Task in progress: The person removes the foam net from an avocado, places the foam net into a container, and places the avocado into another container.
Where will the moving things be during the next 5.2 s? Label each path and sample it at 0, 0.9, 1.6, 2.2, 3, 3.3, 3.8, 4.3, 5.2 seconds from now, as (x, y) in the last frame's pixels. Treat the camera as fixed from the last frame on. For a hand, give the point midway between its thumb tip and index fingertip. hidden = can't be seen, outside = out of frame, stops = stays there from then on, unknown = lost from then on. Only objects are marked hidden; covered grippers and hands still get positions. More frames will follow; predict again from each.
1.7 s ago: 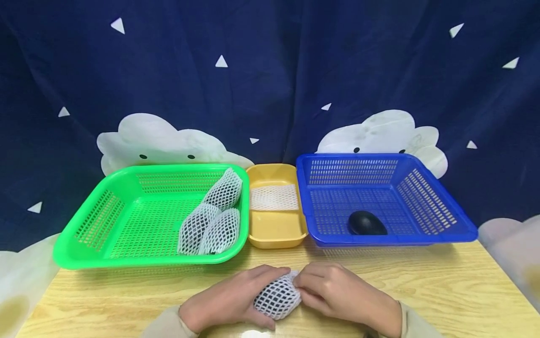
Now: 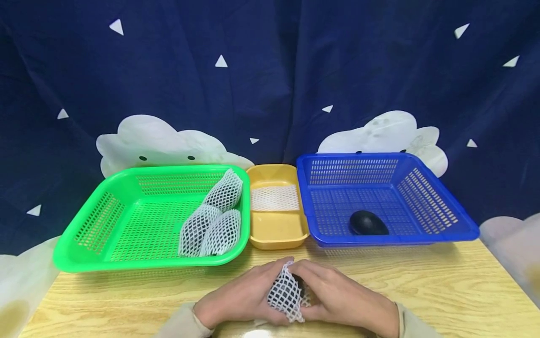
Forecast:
dark green avocado: (287, 294) (292, 295) (293, 298) (295, 299) (299, 294) (300, 294) (306, 292) (309, 289) (316, 286)
left hand: (295, 288) (304, 294) (303, 295) (302, 295) (298, 289) (297, 288) (294, 284) (292, 282) (287, 280)
right hand: (291, 290) (289, 298) (293, 301) (294, 303) (299, 296) (299, 296) (301, 294) (303, 290) (306, 285)

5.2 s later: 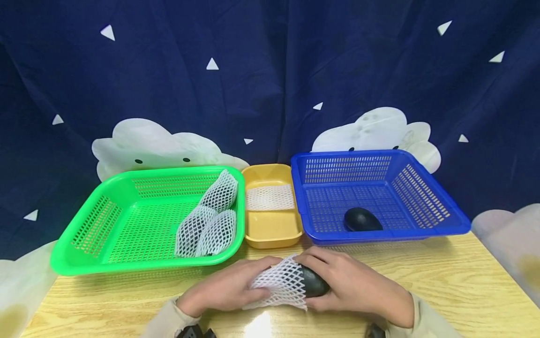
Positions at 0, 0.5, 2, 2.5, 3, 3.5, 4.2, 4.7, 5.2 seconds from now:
dark green avocado: (310, 283) (313, 284) (310, 295) stops
white foam net: (278, 284) (273, 279) (272, 269) (275, 269) (276, 262) (278, 251) (271, 218) (269, 199) (271, 190)
left hand: (282, 277) (276, 271) (270, 264) (271, 266) (274, 261) (274, 249) (269, 216) (266, 197) (269, 188)
right hand: (301, 282) (303, 288) (308, 299) stops

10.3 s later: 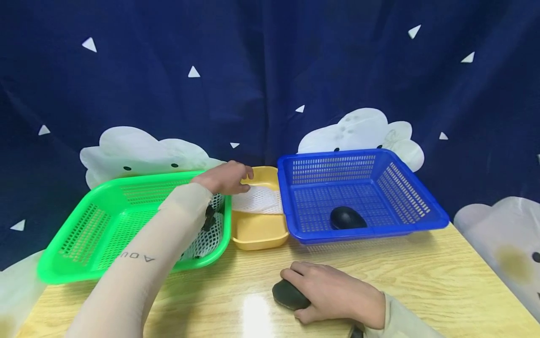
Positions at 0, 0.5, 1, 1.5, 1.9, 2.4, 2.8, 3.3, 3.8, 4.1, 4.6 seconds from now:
dark green avocado: (294, 295) (293, 296) (292, 294) (292, 294) (291, 295) (291, 295) (292, 295) (294, 289) (297, 279) (299, 270) (306, 261)
left hand: (254, 185) (248, 187) (254, 204) (255, 219) (256, 230) (255, 238) (258, 246) (257, 248) (260, 254) (264, 259) (267, 266)
right hand: (291, 296) (290, 296) (289, 296) (289, 295) (287, 297) (287, 297) (288, 297) (289, 292) (290, 282) (290, 272) (298, 263)

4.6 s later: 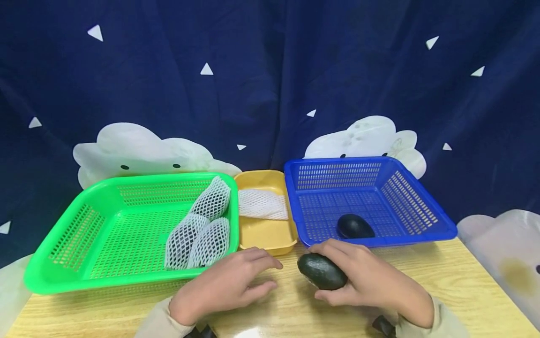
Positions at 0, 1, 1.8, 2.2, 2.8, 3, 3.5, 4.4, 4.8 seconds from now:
dark green avocado: (322, 271) (324, 232) (322, 218) (319, 217) (316, 220) (316, 223) (317, 227) stops
right hand: (313, 274) (320, 234) (318, 220) (315, 222) (313, 225) (315, 227) (315, 231) (314, 229) (315, 225)

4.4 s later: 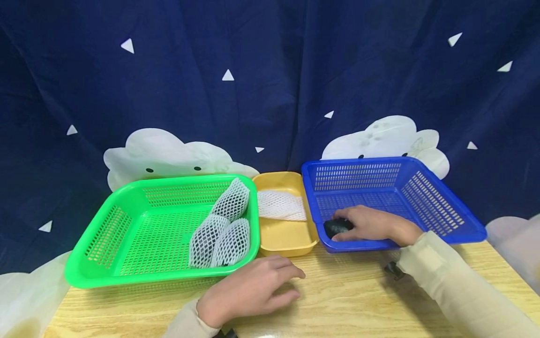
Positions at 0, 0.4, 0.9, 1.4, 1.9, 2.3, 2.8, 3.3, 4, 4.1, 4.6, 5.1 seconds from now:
left hand: (303, 285) (302, 283) (298, 278) (292, 271) (285, 263) (276, 253) (269, 244) (264, 240) (246, 226) (242, 224) (225, 220) (221, 222)
right hand: (334, 230) (334, 226) (336, 220) (334, 219) (329, 230) (323, 244) (317, 258) (309, 260) stops

